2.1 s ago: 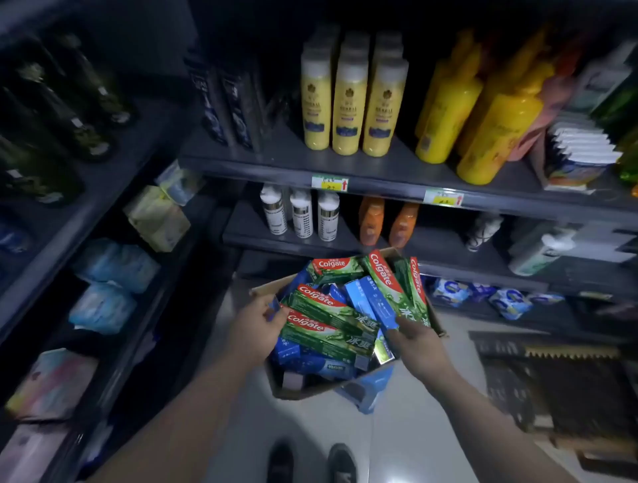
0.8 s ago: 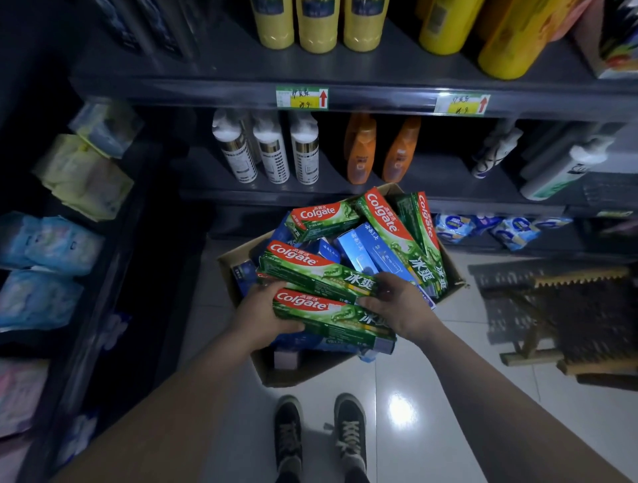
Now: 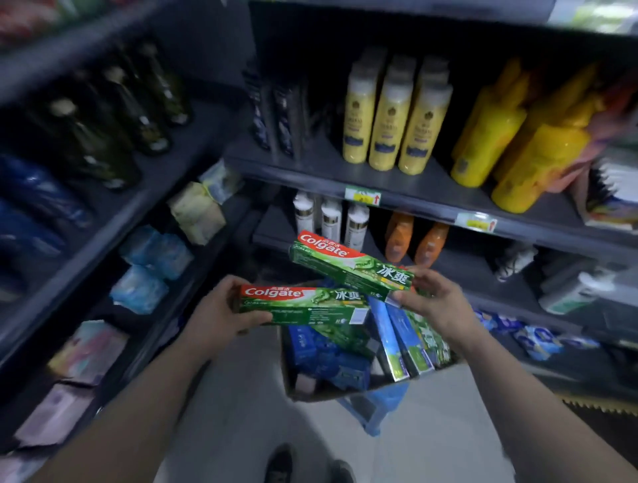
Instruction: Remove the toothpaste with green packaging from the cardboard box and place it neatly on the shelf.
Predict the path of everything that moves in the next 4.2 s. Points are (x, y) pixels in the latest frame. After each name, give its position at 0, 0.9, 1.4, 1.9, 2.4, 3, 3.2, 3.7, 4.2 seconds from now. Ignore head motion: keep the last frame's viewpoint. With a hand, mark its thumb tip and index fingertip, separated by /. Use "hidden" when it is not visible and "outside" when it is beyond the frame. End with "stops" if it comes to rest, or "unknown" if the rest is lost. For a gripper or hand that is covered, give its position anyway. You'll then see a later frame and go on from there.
green Colgate toothpaste box: (302, 304) outside outside outside outside outside outside outside outside
green Colgate toothpaste box: (351, 265) (5, 43) outside outside outside outside outside outside outside
left hand: (268, 319)/(252, 295) outside outside outside outside outside outside outside outside
right hand: (393, 298)/(400, 279) (68, 81)/(87, 55) outside/(14, 10) outside outside outside outside outside outside

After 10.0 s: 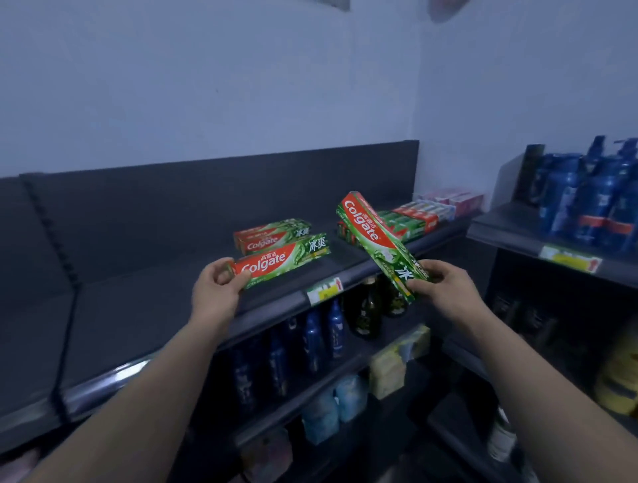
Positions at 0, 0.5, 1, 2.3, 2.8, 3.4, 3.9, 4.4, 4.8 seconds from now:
green Colgate toothpaste box: (281, 259) (276, 252) (275, 248) (279, 239) (279, 239) (279, 239) hidden hidden hidden
green Colgate toothpaste box: (382, 245) (340, 229) (319, 225) (289, 249) (291, 249) (291, 249) hidden hidden hidden
left hand: (247, 267)/(234, 259) (245, 256)/(236, 247) (251, 255)/(242, 247) (236, 248)/(230, 244) (267, 239)/(260, 226) (357, 310)/(359, 290) outside/(574, 468) outside outside
right hand: (405, 286)/(410, 270) (361, 254)/(366, 239) (350, 234)/(344, 221) (315, 233)/(312, 213) (325, 235)/(323, 216) (420, 336)/(426, 307) outside outside outside

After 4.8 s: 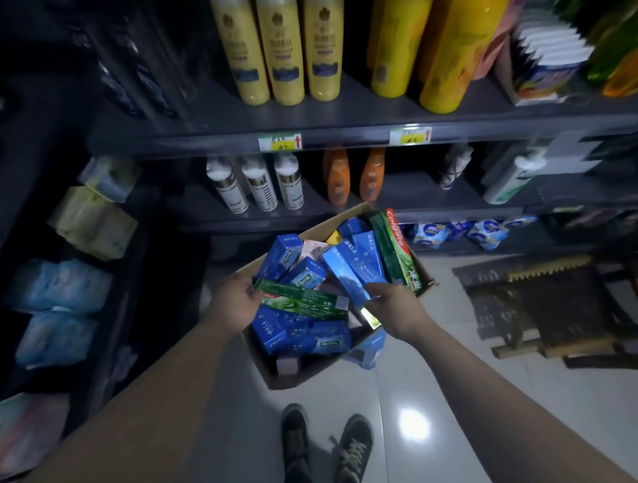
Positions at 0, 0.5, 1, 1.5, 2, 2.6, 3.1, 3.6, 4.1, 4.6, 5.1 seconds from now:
green Colgate toothpaste box: (301, 300) (308, 302) (306, 300) (324, 269) (331, 235) (332, 238) (320, 237) (301, 217) (147, 150) hidden hidden
green Colgate toothpaste box: (397, 250) (397, 250) (397, 250) (397, 250) (401, 249) (390, 256) (388, 257) (394, 228) (300, 120) outside outside
left hand: (256, 293)/(254, 296) (260, 282)/(258, 281) (249, 270)/(252, 276) (268, 254)/(266, 244) (291, 224)/(298, 225) (298, 222)/(298, 217) (284, 230)/(284, 227) (258, 214)/(255, 210) (31, 173)/(27, 163) unknown
right hand: (365, 303)/(365, 287) (347, 301)/(348, 303) (351, 298)/(351, 310) (374, 284)/(372, 280) (423, 281)/(420, 274) (411, 276)/(413, 278) (396, 282)/(404, 266) (403, 252)/(409, 235) (318, 157)/(314, 124) outside unknown

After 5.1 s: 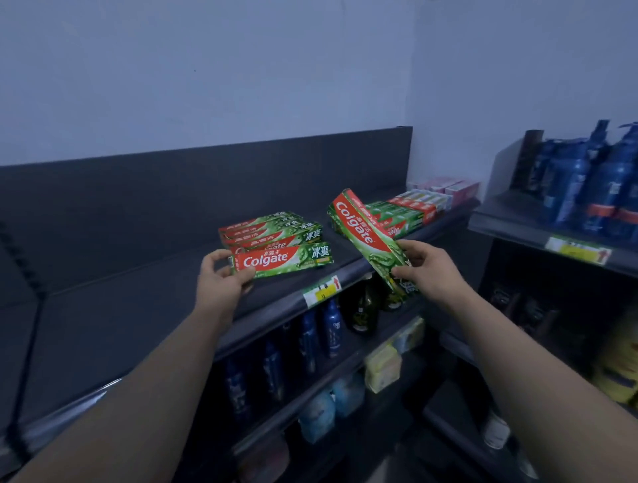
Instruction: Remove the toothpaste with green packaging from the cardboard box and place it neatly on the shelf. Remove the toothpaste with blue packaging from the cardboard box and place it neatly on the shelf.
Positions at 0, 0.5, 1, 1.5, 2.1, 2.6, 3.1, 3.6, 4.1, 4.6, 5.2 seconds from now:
green Colgate toothpaste box: (282, 260) (285, 251) (265, 259) (288, 248) stops
green Colgate toothpaste box: (373, 243) (346, 219) (315, 245) (303, 254) (304, 259) stops
left hand: (253, 269)/(233, 255) (262, 264)/(243, 257) (252, 250)/(242, 254) (235, 251)/(238, 251) (279, 248)/(276, 236) (390, 351)/(391, 331) outside outside outside outside outside
right hand: (390, 272)/(393, 243) (367, 238)/(360, 214) (347, 246)/(327, 229) (335, 248)/(321, 229) (354, 253)/(349, 226) (487, 380)/(487, 344) outside outside outside outside outside

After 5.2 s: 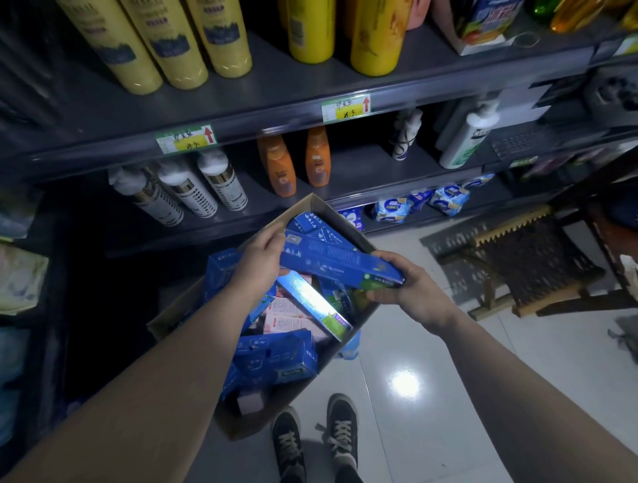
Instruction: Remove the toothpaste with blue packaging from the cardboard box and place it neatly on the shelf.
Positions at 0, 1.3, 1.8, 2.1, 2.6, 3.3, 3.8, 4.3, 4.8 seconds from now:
blue toothpaste box with green end: (339, 263) (364, 258) (358, 245) (335, 224) (218, 196) hidden hidden hidden hidden
blue toothpaste box with green end: (312, 302) (312, 296) (296, 279) (259, 286) (106, 322) hidden hidden hidden hidden
left hand: (281, 231)/(286, 221) (292, 259)/(281, 249) (260, 276)/(255, 252) (212, 268)/(196, 266) (20, 302)/(36, 313) unknown
right hand: (370, 296)/(368, 262) (415, 252)/(405, 266) (416, 237)/(406, 254) (401, 213)/(389, 230) (302, 160)/(298, 197) unknown

